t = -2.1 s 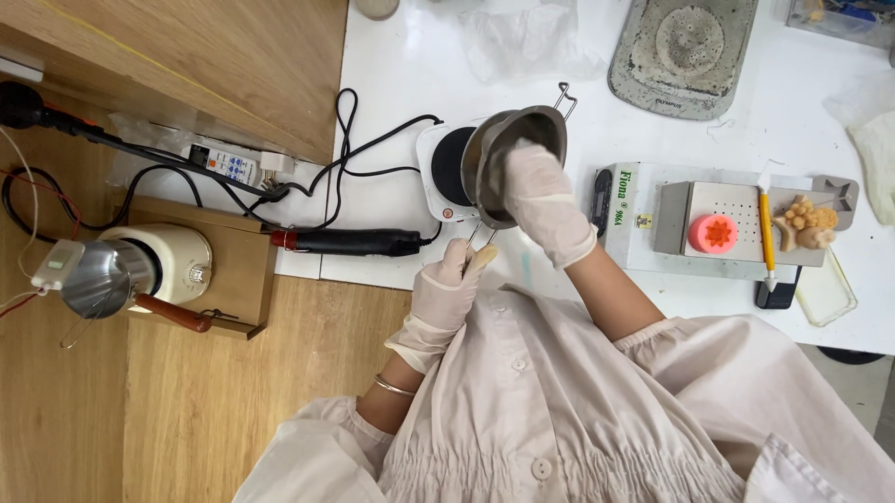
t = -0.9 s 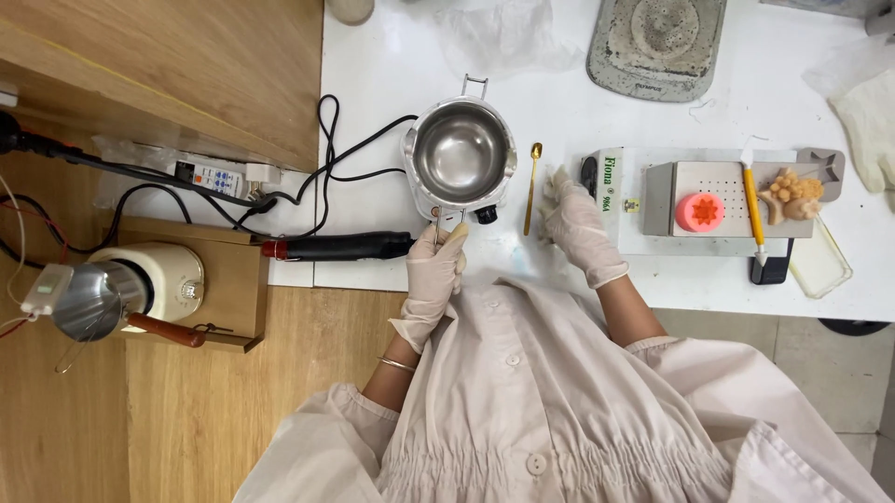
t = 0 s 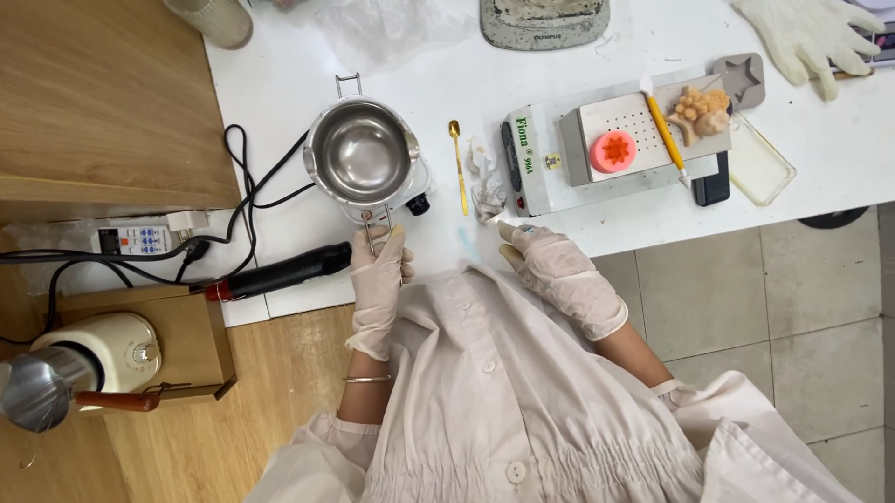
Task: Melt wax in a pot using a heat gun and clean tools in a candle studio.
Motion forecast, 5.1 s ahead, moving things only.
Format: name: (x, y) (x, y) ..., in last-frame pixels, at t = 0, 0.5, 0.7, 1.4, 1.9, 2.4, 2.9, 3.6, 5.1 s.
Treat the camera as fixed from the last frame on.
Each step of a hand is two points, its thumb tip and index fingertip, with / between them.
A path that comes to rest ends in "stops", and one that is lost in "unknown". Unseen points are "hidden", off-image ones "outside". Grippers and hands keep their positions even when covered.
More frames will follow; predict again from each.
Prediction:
stainless steel melting pot: (359, 152) (401, 155) stops
black handheld blower fan: (709, 170) (709, 170) (709, 170) (709, 170) (709, 170) (709, 170) (725, 144) outside (792, 96)
left hand: (399, 229)/(394, 233) (401, 262)/(337, 249) (463, 260)/(430, 242) (518, 308)/(495, 290) (486, 296)/(482, 284) (526, 293)/(522, 281) (610, 280)/(601, 269) (609, 265)/(597, 244) (672, 95)/(708, 112)
right hand: (505, 250)/(503, 225) (571, 252)/(570, 239) (589, 266)/(583, 248) (578, 290)/(579, 278) (536, 280)/(520, 266) (771, 203)/(802, 182) (708, 188)/(767, 148) outside (797, 132)/(859, 97)

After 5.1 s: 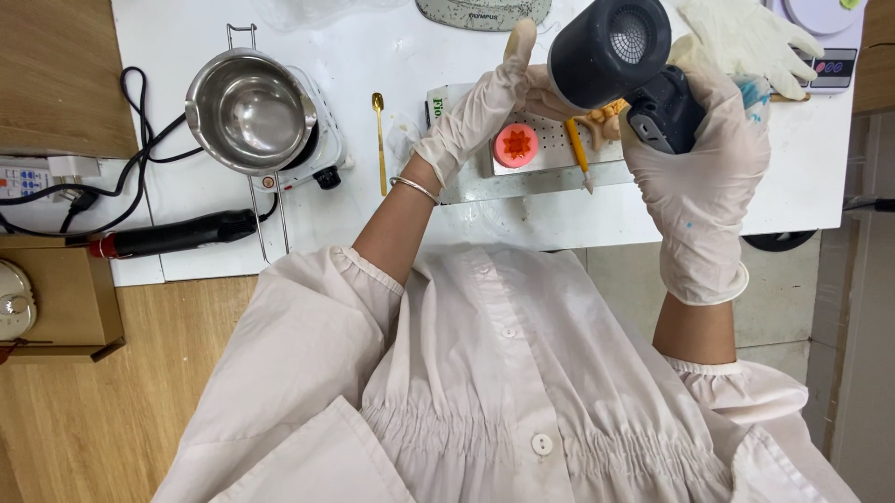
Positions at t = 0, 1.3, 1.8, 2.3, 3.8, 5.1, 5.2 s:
black handheld blower fan: (629, 73) (616, 71) (611, 79) (608, 83) (618, 78) (604, 74) (604, 74)
left hand: (509, 63)/(578, 92) (521, 49)/(568, 97) (525, 71)/(561, 84) (531, 68)/(564, 103) (512, 68)/(574, 92) (530, 60)/(581, 84) (523, 53)/(581, 92)
right hand: (628, 113)/(678, 75) (619, 122)/(668, 74) (612, 123)/(664, 76) (613, 125)/(654, 77) (637, 135)/(686, 50) (630, 133)/(664, 50) (632, 133)/(664, 50)

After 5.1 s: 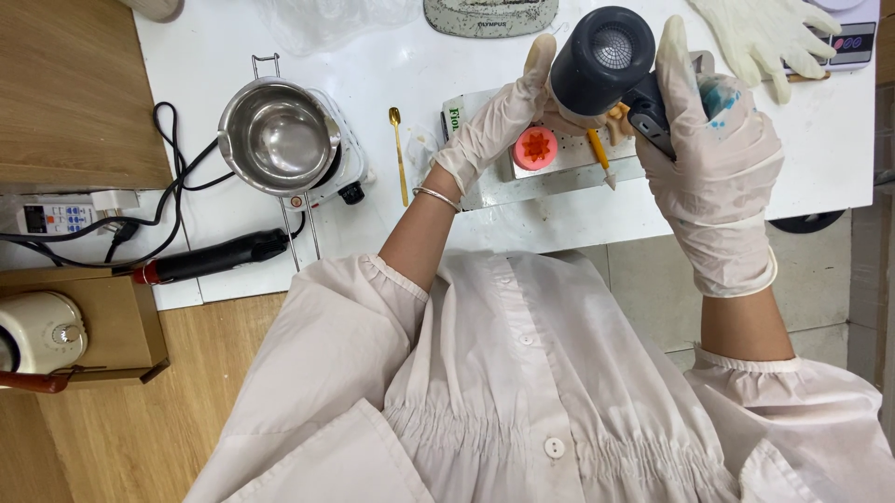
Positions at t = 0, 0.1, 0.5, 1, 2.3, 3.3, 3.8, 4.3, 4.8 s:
black handheld blower fan: (617, 77) (617, 77) (615, 81) (608, 87) (607, 92) (606, 95) (610, 94) (605, 95) (584, 115)
left hand: (542, 68)/(593, 87) (535, 62)/(593, 95) (542, 75)/(587, 87) (537, 70)/(577, 90) (541, 83)/(543, 116) (532, 83)/(569, 89) (537, 84)/(544, 121) (536, 81)/(549, 117) (536, 86)/(561, 113)
right hand: (646, 133)/(677, 50) (647, 132)/(676, 50) (640, 133)/(672, 49) (637, 134)/(664, 50) (634, 135)/(664, 56) (631, 132)/(662, 55) (634, 135)/(667, 55) (632, 142)/(664, 64) (623, 163)/(644, 77)

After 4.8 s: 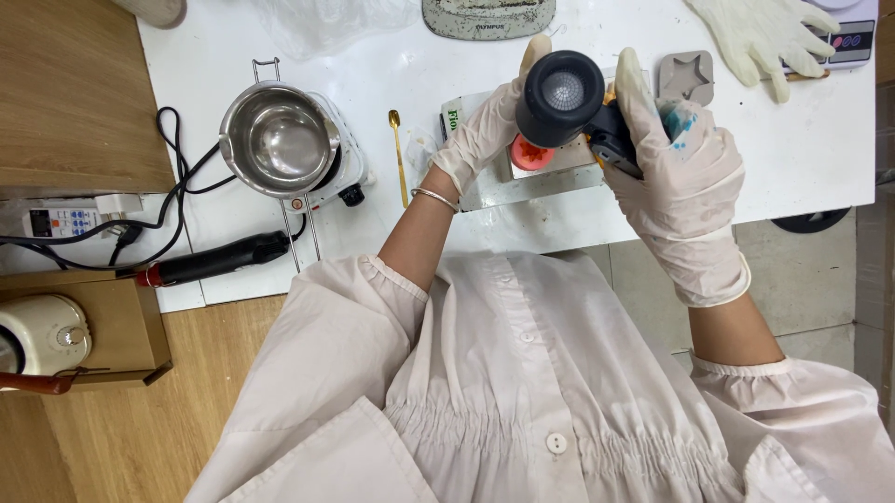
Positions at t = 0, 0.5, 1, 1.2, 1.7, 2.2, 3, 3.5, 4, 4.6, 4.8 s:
black handheld blower fan: (576, 110) (553, 208) (552, 230) (551, 229) (592, 162) (611, 103) (631, 100) (639, 103) (638, 106) (612, 115) (605, 118)
left hand: (530, 83)/(558, 110) (518, 104)/(584, 109) (506, 82)/(587, 107) (502, 60)/(584, 104) (499, 70)/(579, 101) (524, 71)/(556, 107) (514, 65)/(585, 102) (519, 64)/(582, 107) (512, 69)/(581, 110) (516, 82)/(563, 109) (518, 79)/(559, 80)
right hand: (618, 158)/(633, 71) (572, 235)/(603, 163) (575, 246)/(605, 183) (572, 246)/(603, 186) (599, 199)/(641, 134) (627, 141)/(672, 69) (651, 139)/(688, 82) (655, 143)/(694, 92) (653, 148)/(691, 92) (640, 156)/(676, 84) (631, 164)/(667, 86)

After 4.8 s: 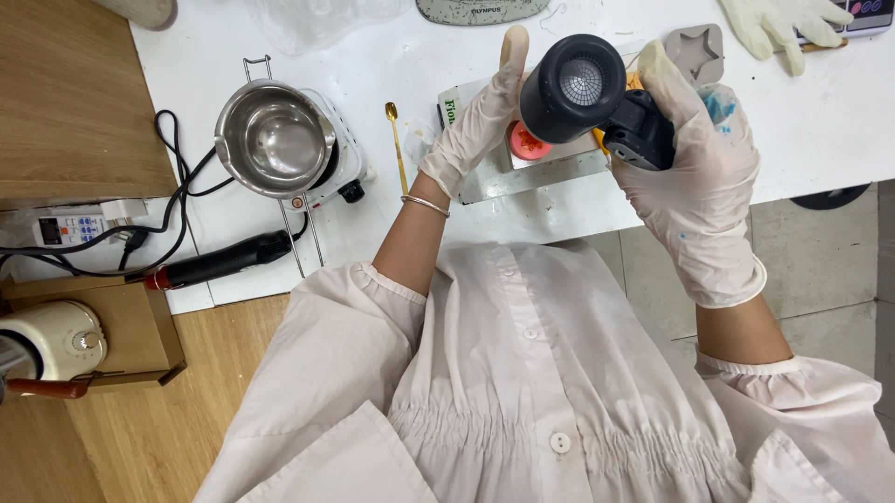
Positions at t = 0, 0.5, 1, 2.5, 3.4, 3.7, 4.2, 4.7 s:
black handheld blower fan: (594, 103) (601, 96) (603, 96) (614, 90) (610, 97) (598, 104) (595, 105) (608, 97)
left hand: (509, 66)/(554, 66) (509, 65)/(558, 92) (510, 67)/(558, 96) (506, 54)/(574, 97) (498, 71)/(574, 84) (511, 61)/(557, 67) (525, 65)/(553, 88) (506, 60)/(572, 87)
right hand: (625, 149)/(656, 66) (631, 143)/(667, 59) (633, 142)/(667, 61) (635, 128)/(680, 58) (641, 140)/(677, 64) (627, 148)/(657, 58) (628, 151)/(658, 71) (637, 139)/(675, 59)

